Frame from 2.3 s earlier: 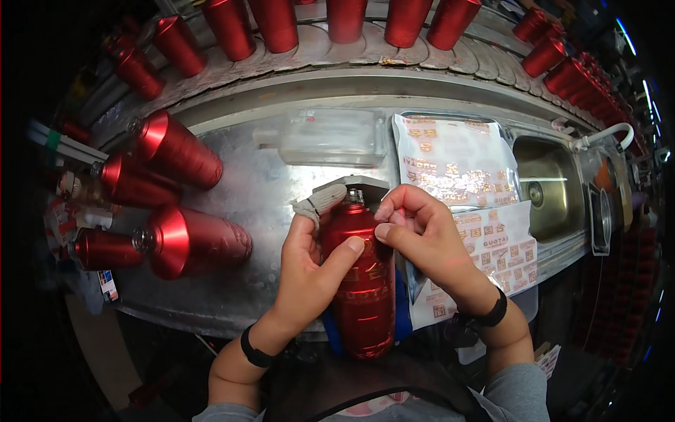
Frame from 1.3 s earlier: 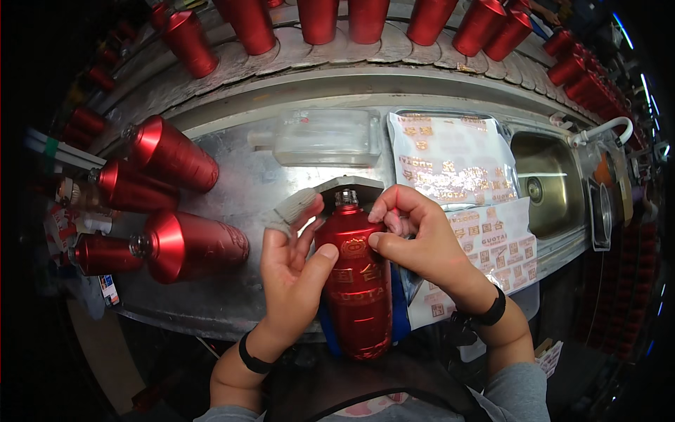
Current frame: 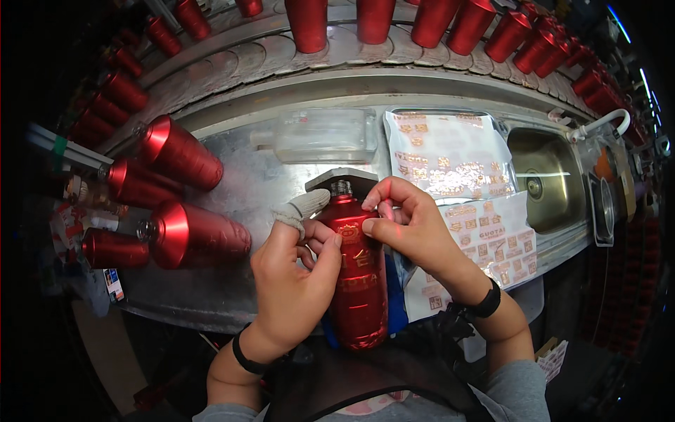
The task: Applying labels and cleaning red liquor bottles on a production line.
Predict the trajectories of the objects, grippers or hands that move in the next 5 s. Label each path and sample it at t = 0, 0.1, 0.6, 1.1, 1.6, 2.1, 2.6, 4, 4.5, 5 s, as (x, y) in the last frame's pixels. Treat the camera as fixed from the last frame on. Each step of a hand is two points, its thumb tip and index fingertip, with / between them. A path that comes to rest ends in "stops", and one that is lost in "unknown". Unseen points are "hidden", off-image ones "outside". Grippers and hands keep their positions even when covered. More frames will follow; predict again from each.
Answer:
red liquor bottle: (354, 271) (355, 272) (362, 273) (359, 276) (370, 263) (375, 273) (364, 272) (351, 267) stops
large gold lettering decal: (354, 260) (355, 260) (359, 261) (354, 263) (361, 313) (537, 200) (538, 194) (351, 257) stops
left hand: (336, 240)/(322, 202) (335, 239)/(322, 206) (335, 248)/(306, 203) (342, 255)/(318, 202) (299, 251)/(279, 206) (328, 244)/(302, 200) (339, 248)/(309, 201) (344, 276)/(308, 217) stops
right hand: (364, 227)/(368, 208) (366, 227)/(369, 208) (380, 226)/(375, 211) (368, 254)/(362, 230) (391, 317)/(391, 309) (547, 194)/(547, 195) (550, 189)/(552, 189) (361, 253)/(385, 213) (350, 243)/(373, 207) (347, 239)/(374, 208)

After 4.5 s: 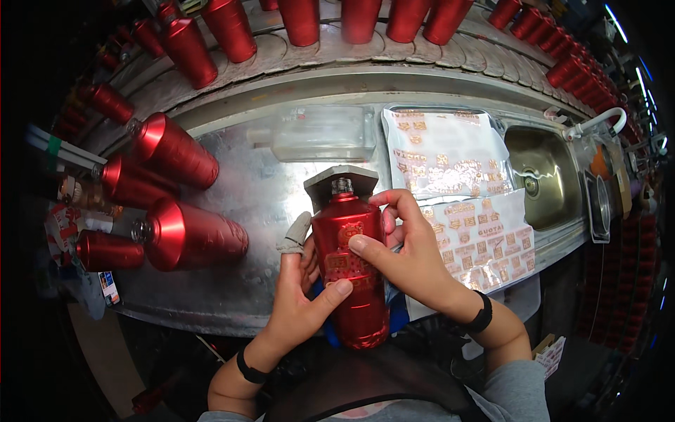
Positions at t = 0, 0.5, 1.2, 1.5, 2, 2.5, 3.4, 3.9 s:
left hand: (347, 282)/(306, 217) (346, 281)/(305, 218) (334, 268)/(305, 209) (343, 232)/(324, 195) (343, 228)/(329, 195) (341, 228)/(329, 195) (352, 219)/(337, 198) (335, 258)/(312, 210)
right hand: (352, 243)/(373, 205) (348, 239)/(374, 207) (360, 226)/(370, 204) (356, 226)/(367, 205) (360, 221)/(365, 202) (354, 218)/(366, 204) (369, 214)/(367, 202) (374, 249)/(379, 210)

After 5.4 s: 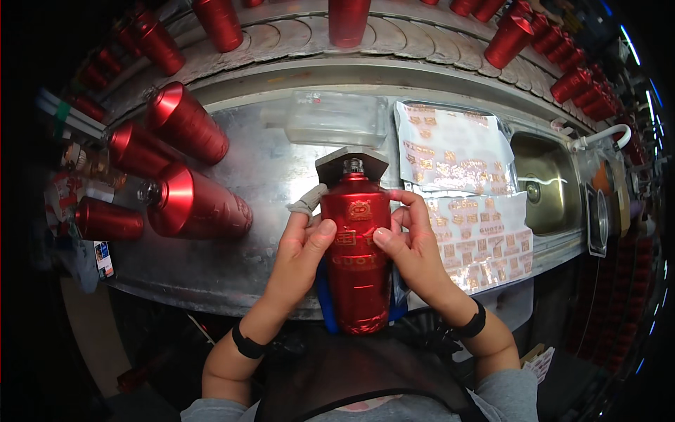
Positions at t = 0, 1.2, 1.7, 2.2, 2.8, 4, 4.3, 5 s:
left hand: (339, 226)/(322, 188) (354, 230)/(328, 182) (368, 237)/(325, 177) (365, 231)/(323, 177) (371, 227)/(327, 170) (332, 250)/(323, 210) (330, 249)/(328, 212) (352, 242)/(325, 191)
right hand: (373, 233)/(388, 195) (377, 229)/(387, 193) (372, 239)/(384, 196) (374, 230)/(383, 194) (375, 233)/(383, 195) (388, 252)/(393, 211) (390, 250)/(393, 213) (381, 240)/(389, 205)

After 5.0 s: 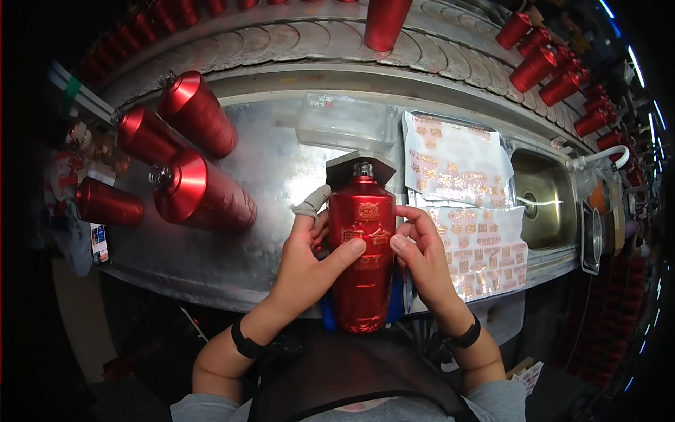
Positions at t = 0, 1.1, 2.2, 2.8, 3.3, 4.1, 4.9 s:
blue squeegee card: hidden (408, 169) (423, 253) (415, 243) (373, 293) (371, 287) (350, 307)
left hand: (358, 242)/(333, 192) (353, 269)/(332, 209) (373, 255)/(374, 218) (357, 272)/(353, 226) (325, 255)/(327, 218) (326, 243)/(334, 215) (330, 250)/(328, 212)
right hand: (385, 243)/(393, 210) (394, 177)/(404, 153) (419, 245)/(431, 229) (410, 234)/(420, 219) (388, 303)/(371, 286) (376, 290)/(356, 270) (366, 316)/(356, 304)

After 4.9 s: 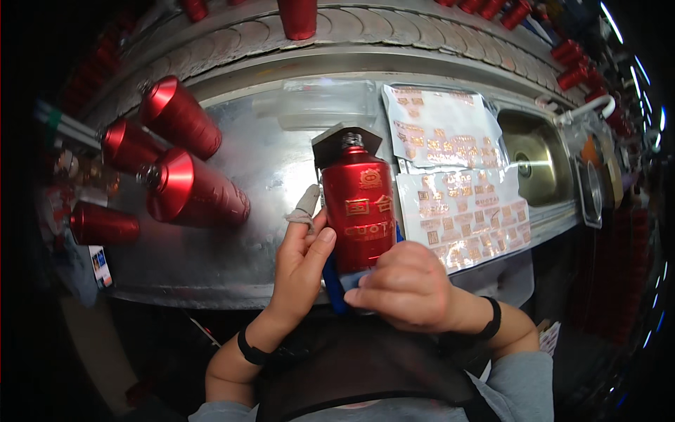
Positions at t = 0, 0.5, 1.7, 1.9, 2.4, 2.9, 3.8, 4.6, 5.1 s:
red liquor bottle: (361, 216) (353, 229) (356, 229) (357, 230) (352, 227) (340, 226) (359, 228) (359, 222) (357, 221)
blue squeegee card: (356, 283) (410, 244) (414, 239) (413, 235) (431, 228) (519, 243) (536, 204) hidden hidden
small square gold seal decal: hidden hidden hidden hidden hidden (514, 208) (528, 175) (370, 266) (366, 261)
left hand: (328, 230)/(320, 193) (348, 229)/(321, 188) (380, 249)/(380, 223) (368, 256)/(366, 228) (321, 262)/(312, 221) (312, 241)/(305, 209) (343, 248)/(321, 201) (366, 276)/(322, 215) (364, 277)/(321, 216)
right hand: (375, 290)/(362, 278) (404, 229)/(414, 223) (410, 224)/(421, 216) (408, 218)/(417, 211) (439, 216)/(440, 202) (517, 213)/(523, 213) (531, 177)/(536, 177) (388, 255)/(394, 241) (374, 275)/(398, 245)

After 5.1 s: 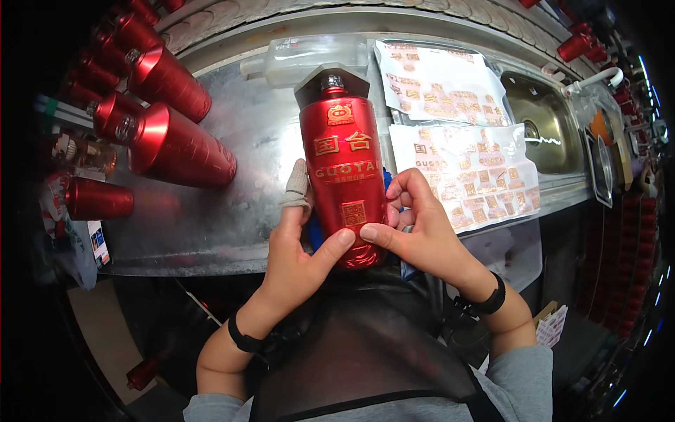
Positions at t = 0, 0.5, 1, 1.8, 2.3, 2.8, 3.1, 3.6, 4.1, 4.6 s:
left hand: (350, 230)/(304, 164) (352, 234)/(305, 165) (353, 237)/(307, 165) (344, 229)/(305, 166) (348, 238)/(306, 168) (352, 231)/(308, 161) (352, 220)/(310, 156) (349, 207)/(313, 152) (348, 197)/(314, 149) (349, 216)/(313, 159)
right hand: (362, 229)/(392, 198) (362, 236)/(390, 198) (359, 225)/(395, 185) (364, 212)/(393, 180) (360, 243)/(394, 186) (363, 230)/(391, 184) (360, 227)/(391, 183) (358, 221)/(390, 182) (363, 213)/(392, 179) (357, 202)/(390, 178)

